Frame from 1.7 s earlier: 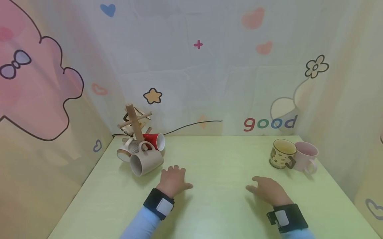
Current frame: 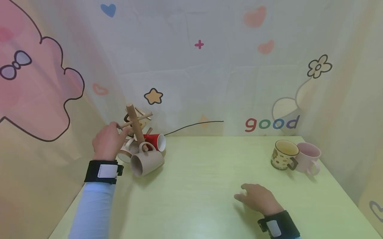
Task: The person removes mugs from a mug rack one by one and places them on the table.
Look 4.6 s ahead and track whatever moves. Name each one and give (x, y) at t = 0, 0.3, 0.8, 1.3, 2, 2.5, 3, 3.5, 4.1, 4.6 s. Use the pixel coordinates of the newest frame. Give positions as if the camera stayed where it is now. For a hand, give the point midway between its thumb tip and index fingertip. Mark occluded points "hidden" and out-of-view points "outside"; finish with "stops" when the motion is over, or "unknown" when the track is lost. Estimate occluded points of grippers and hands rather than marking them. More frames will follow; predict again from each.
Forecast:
cream patterned mug with brown handle: (138, 121) (138, 122) (138, 122) (137, 122) (134, 122) (133, 126) (133, 126) (133, 126) (132, 126) (130, 128)
white ribbed mug: (127, 151) (128, 151) (130, 150) (137, 153) (137, 157) (137, 159) stops
gray-beige mug: (147, 162) (147, 162) (148, 162) (153, 161) (159, 160) stops
left hand: (131, 129) (131, 130) (132, 129) (140, 131) (146, 130) (139, 135) (127, 118) (135, 117) (134, 117) (132, 119)

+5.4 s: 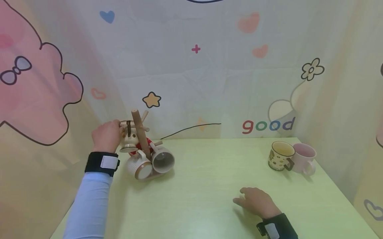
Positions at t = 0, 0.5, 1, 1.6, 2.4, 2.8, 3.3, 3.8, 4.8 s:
cream patterned mug with brown handle: (129, 136) (131, 138) (134, 139) (137, 140) (133, 139) (133, 139) (131, 139) stops
red mug: (142, 145) (134, 156) (136, 159) stops
white ribbed mug: (139, 166) (145, 167) (151, 164) (155, 162) stops
gray-beige mug: (162, 159) (166, 156) (168, 152) (167, 147) stops
left hand: (130, 128) (132, 130) (136, 131) (138, 130) (133, 132) (128, 133) (128, 139) (132, 139) (135, 136)

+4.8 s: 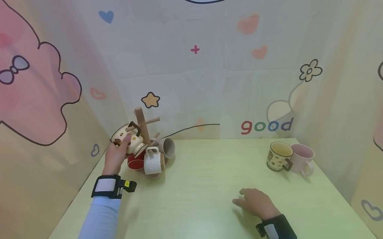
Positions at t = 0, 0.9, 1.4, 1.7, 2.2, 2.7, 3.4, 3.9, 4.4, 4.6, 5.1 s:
cream patterned mug with brown handle: (127, 139) (118, 141) (117, 140) (134, 138) (160, 138) (178, 142) (196, 155) (209, 168) (218, 175) stops
left hand: (133, 136) (124, 139) (123, 137) (139, 136) (165, 136) (183, 140) (199, 153) (210, 165) (217, 172) stops
right hand: (236, 192) (235, 192) (234, 193) (235, 193) (236, 192) (236, 191) (235, 186) (231, 180) (225, 183) stops

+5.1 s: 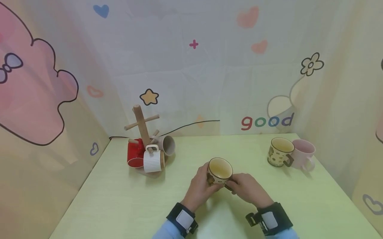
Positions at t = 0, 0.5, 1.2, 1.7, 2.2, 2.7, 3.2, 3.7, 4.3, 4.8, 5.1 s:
cream patterned mug with brown handle: (220, 173) (219, 172) (229, 169) (244, 159) (253, 152) (258, 151) stops
left hand: (219, 169) (218, 169) (199, 176) (199, 179) (200, 180) (201, 180) (202, 181) stops
right hand: (228, 180) (228, 178) (236, 173) (249, 165) (257, 159) (261, 156) stops

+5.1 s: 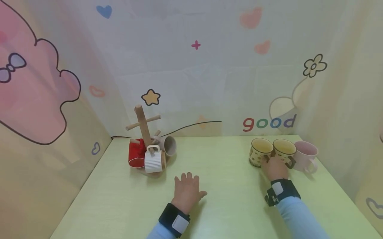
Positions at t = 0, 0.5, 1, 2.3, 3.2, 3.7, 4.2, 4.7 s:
left hand: (203, 184) (202, 184) (197, 181) (150, 157) (140, 141) stops
right hand: (264, 160) (260, 170) (251, 172) (233, 184) stops

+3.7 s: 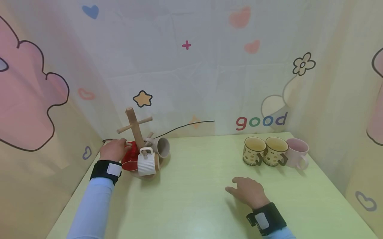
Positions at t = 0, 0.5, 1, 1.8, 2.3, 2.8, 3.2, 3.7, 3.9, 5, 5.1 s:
red mug: (130, 157) (130, 157) (131, 158) (136, 163) (139, 164) (142, 166) (145, 167) (148, 168) stops
white ribbed mug: (148, 163) (148, 164) (149, 163) (156, 159) (159, 158) (161, 156) (162, 155) stops
gray-beige mug: (161, 147) (161, 147) (161, 147) (158, 143) (155, 140) (151, 140) (149, 140) hidden hidden (138, 149) (138, 149)
left hand: (135, 145) (135, 145) (135, 146) (137, 151) (138, 154) (140, 154) (143, 156) (146, 157) (147, 158) stops

